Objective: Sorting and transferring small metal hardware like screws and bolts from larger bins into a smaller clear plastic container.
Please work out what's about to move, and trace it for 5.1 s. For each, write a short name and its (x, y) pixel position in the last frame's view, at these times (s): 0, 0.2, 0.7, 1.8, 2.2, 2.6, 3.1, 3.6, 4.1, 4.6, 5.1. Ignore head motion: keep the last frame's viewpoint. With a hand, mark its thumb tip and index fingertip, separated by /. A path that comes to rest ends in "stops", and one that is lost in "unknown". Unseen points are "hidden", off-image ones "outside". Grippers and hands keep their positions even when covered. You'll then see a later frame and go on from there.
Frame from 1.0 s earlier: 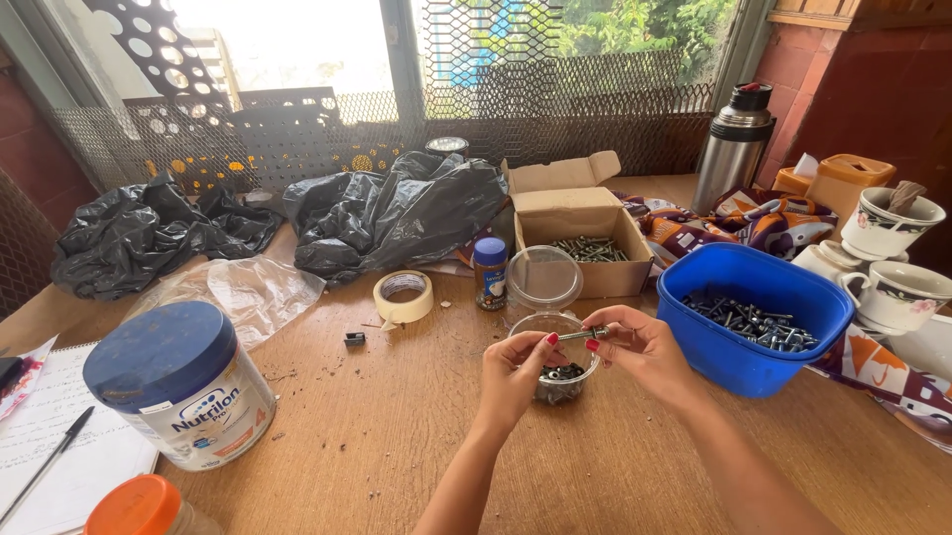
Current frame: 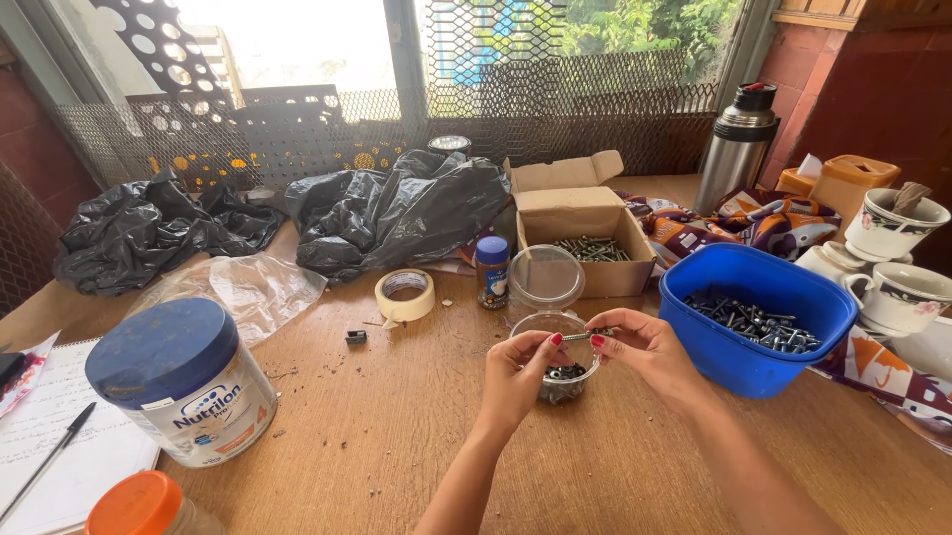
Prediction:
long metal bolt: (579, 336) (578, 339) (577, 335) (578, 338) (579, 341) (578, 340) (580, 338) (559, 351) stops
small dark washer: (604, 331) (603, 331) (602, 331) (605, 336) (602, 336) (599, 337) (595, 338) (577, 348) stops
left hand: (560, 338)/(569, 345) (564, 340)/(572, 347) (559, 336)/(568, 344) (562, 337)/(570, 343) (565, 340)/(572, 345) (562, 339)/(570, 343) (565, 338)/(571, 338) (581, 361)/(573, 340) stops
right hand: (593, 339)/(590, 324) (595, 326)/(589, 337) (588, 345)/(589, 318) (590, 339)/(590, 333) (592, 327)/(593, 361) (592, 333)/(589, 343) (608, 320)/(602, 350) (590, 331)/(584, 367) (579, 349)/(576, 344) (582, 335)/(579, 361) (588, 327)/(587, 368)

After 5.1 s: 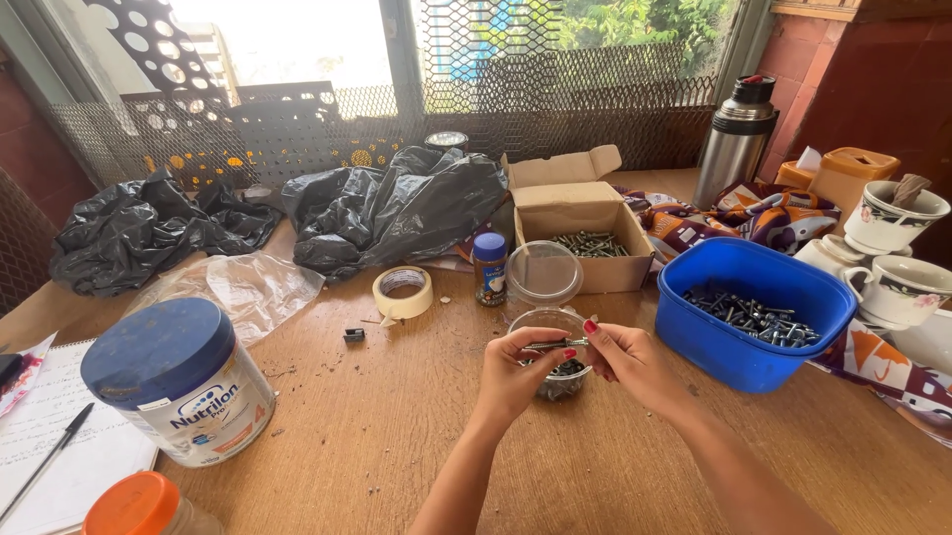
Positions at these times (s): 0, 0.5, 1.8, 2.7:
right hand: (587, 323)/(586, 364) (584, 342)/(577, 336) (582, 326)/(587, 369) (585, 331)/(597, 361)

